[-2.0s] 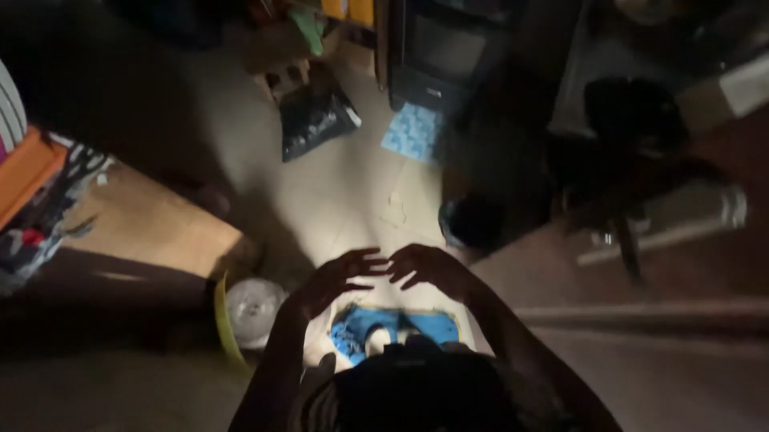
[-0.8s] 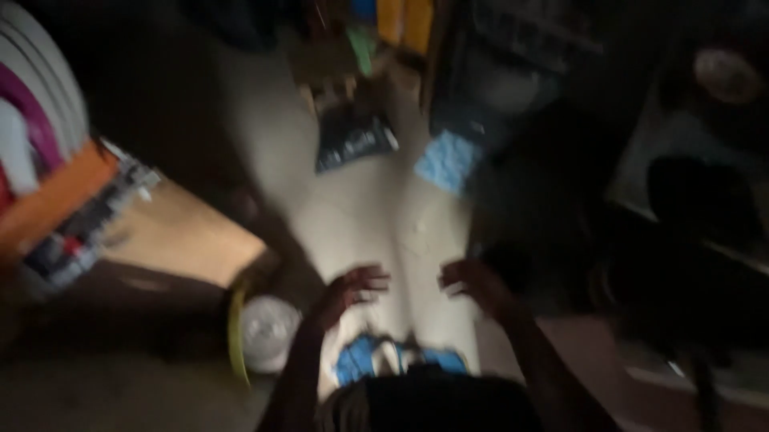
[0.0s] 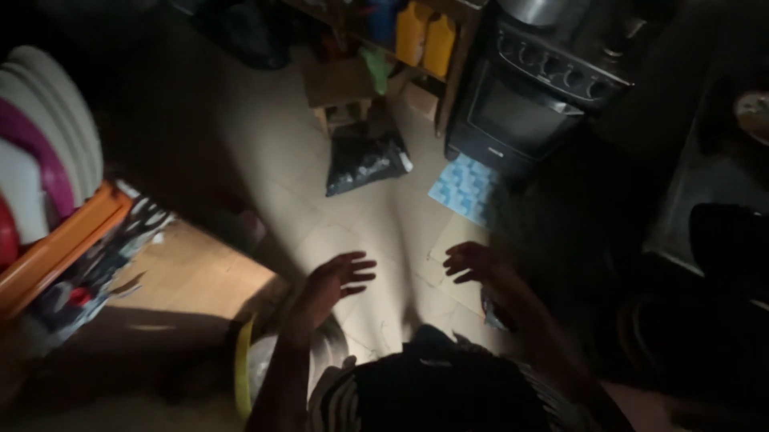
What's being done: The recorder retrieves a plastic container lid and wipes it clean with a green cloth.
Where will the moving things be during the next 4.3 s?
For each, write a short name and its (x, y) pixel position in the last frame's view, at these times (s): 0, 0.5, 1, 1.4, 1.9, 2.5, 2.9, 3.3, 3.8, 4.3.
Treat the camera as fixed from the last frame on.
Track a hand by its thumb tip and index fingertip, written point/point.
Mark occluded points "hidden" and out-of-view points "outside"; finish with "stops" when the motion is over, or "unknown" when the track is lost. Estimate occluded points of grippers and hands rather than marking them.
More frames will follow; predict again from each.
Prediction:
black plastic bag: (367, 160) (367, 160) (367, 160) (367, 160) (367, 160) (353, 139) (349, 117) (364, 179) (354, 266) (392, 350)
white plastic bag: hidden hidden hidden hidden hidden hidden (329, 78) (337, 171) (346, 272) (361, 358)
left hand: (341, 259)/(363, 255) (345, 140)/(356, 137) (345, 93)/(353, 98) (340, 75)/(348, 85) (347, 109)/(353, 114) (348, 132)/(351, 134) (329, 115)/(329, 120) (359, 202)/(359, 216) (387, 294)/(382, 308) (405, 376)/(399, 367)
right hand: (464, 251)/(450, 255) (476, 142)/(461, 148) (429, 86)/(420, 95) (402, 95)/(400, 102) (394, 132)/(399, 132) (358, 126)/(356, 126) (355, 113)/(345, 115) (369, 123)/(365, 128) (376, 205)/(369, 215) (354, 323)/(350, 330)

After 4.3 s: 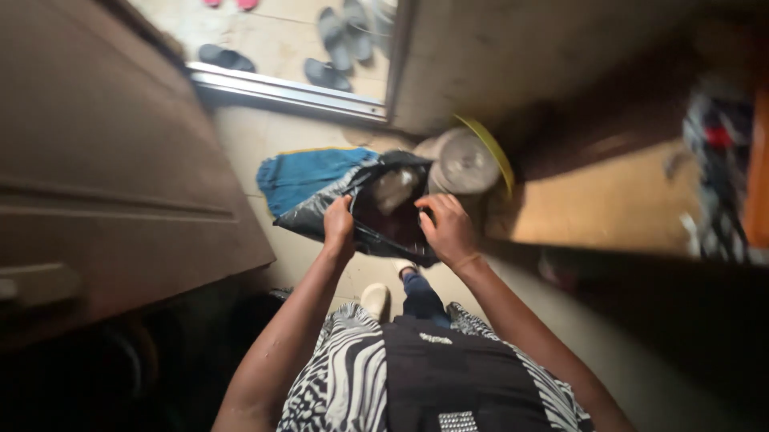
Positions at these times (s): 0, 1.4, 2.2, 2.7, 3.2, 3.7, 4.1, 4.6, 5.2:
black plastic bag: (367, 210) (336, 227) (297, 277) (284, 282) (284, 282) hidden hidden hidden hidden
white plastic bag: (394, 188) (393, 185) (336, 221) (347, 192) (404, 125) (373, 91) (307, 34) outside outside
left hand: (344, 194)/(352, 199) (315, 263)/(315, 264) (286, 319)/(283, 321) (351, 214)/(327, 187) (390, 155)/(377, 143) (323, 71)/(344, 77) outside/(275, 27) outside outside
right hand: (419, 214)/(419, 205) (388, 180)/(383, 181) (341, 202)/(341, 207) (352, 187)/(341, 187) (416, 108)/(403, 105) (414, 72)/(409, 79) (314, 10)/outside outside outside

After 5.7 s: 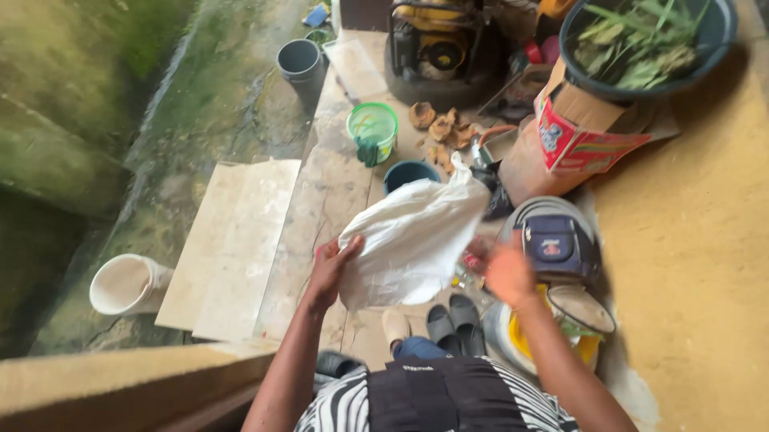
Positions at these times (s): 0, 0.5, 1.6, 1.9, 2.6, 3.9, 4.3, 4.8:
white plastic bag: (411, 240) (395, 129) (385, 45) (393, 1) (436, 79) (398, 53) (393, 69) (406, 21)
left hand: (360, 240)/(366, 241) (319, 142)/(334, 137) (352, 45)/(362, 45) outside/(344, 3) (434, 86)/(439, 86) (381, 3)/outside (353, 31)/(357, 37) (339, 12)/outside
right hand: (512, 234)/(482, 230) (449, 148)/(448, 128) (408, 75)/(397, 77) (405, 45)/(406, 40) (448, 69)/(452, 57) (435, 67)/(437, 70) (450, 49)/(445, 51) (473, 23)/(476, 2)

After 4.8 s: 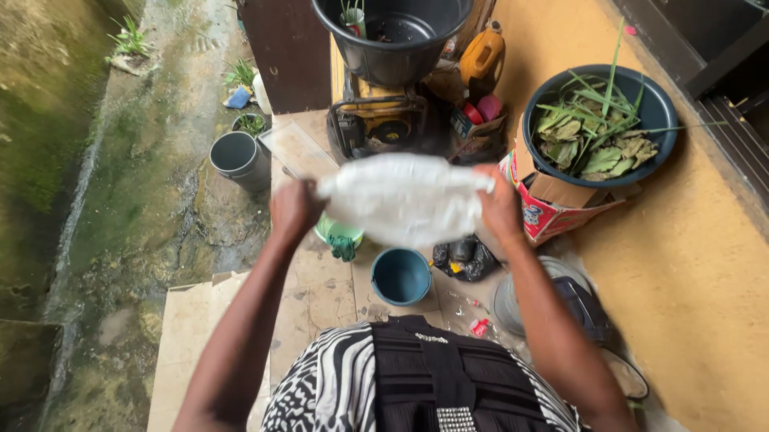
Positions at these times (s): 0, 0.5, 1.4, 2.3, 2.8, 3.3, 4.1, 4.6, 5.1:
white plastic bag: (404, 199) (399, 270) (419, 275) (415, 263) (412, 260) (402, 277) (410, 270) (407, 302) (412, 291)
left hand: (325, 201)/(317, 185) (331, 261)/(326, 257) (362, 246)/(373, 249) (408, 259)/(417, 238) (391, 251)/(376, 208) (340, 231)/(349, 238) (362, 253)/(381, 217) (377, 297)/(347, 264) (349, 283)/(347, 267)
right hand: (476, 191)/(474, 172) (456, 251)/(454, 237) (477, 251)/(462, 249) (468, 264)/(494, 226) (451, 230)/(451, 217) (467, 256)/(453, 254) (453, 268)/(454, 265) (457, 299)/(446, 293) (467, 291)/(463, 281)

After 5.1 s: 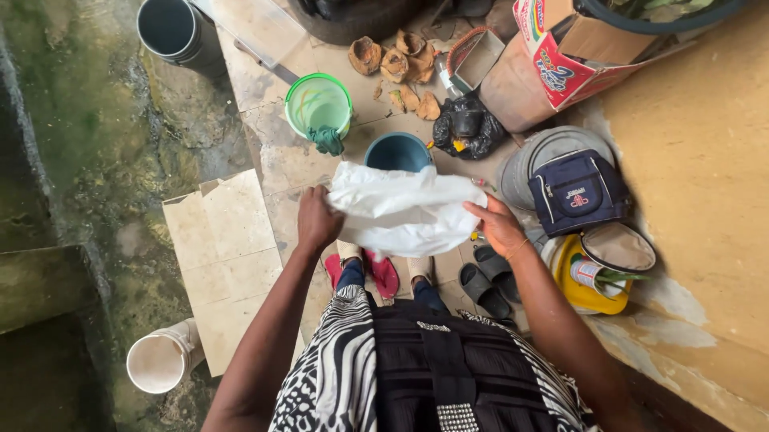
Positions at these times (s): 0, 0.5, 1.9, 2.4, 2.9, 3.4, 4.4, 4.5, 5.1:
white plastic bag: (405, 210) (383, 160) (359, 186) (401, 166) (396, 156) (379, 155) (399, 151) stops
left hand: (330, 210)/(325, 191) (331, 169)/(322, 191) (309, 178)/(301, 174) (361, 166)/(353, 158) (372, 149)/(366, 146) (359, 149)/(348, 149) (370, 130)/(367, 133) (372, 131)/(369, 136) (394, 124)/(398, 115)
right hand: (470, 204)/(465, 188) (396, 218)/(397, 186) (410, 175)/(406, 168) (434, 155)/(434, 152) (424, 155)/(421, 154) (395, 161)/(392, 160) (433, 144)/(437, 147) (435, 146)/(437, 148) (435, 151)/(434, 153)

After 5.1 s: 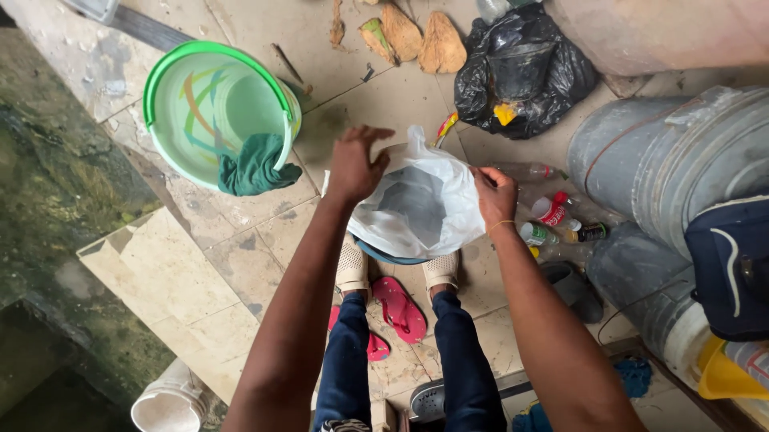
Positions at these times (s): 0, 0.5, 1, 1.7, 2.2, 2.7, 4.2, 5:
white plastic bag: (412, 200) (410, 205) (405, 207) (376, 189) (392, 190) (369, 193) (384, 193) (387, 211)
teal plastic bucket: (406, 234) (406, 234) (406, 234) (416, 186) (382, 169) (372, 174) (387, 190) (404, 222)
left hand: (386, 156)/(391, 134) (402, 155)/(393, 154) (362, 158)/(368, 167) (330, 205)/(340, 194) (318, 202)/(327, 193) (307, 204)/(311, 202) (354, 163)/(347, 151) (399, 162)/(384, 151)
right hand: (474, 171)/(470, 173) (467, 164)/(470, 177) (482, 149)/(478, 154) (438, 187)/(431, 190) (469, 165)/(465, 166) (402, 165)/(407, 149) (395, 116)/(399, 115) (426, 159)/(422, 150)

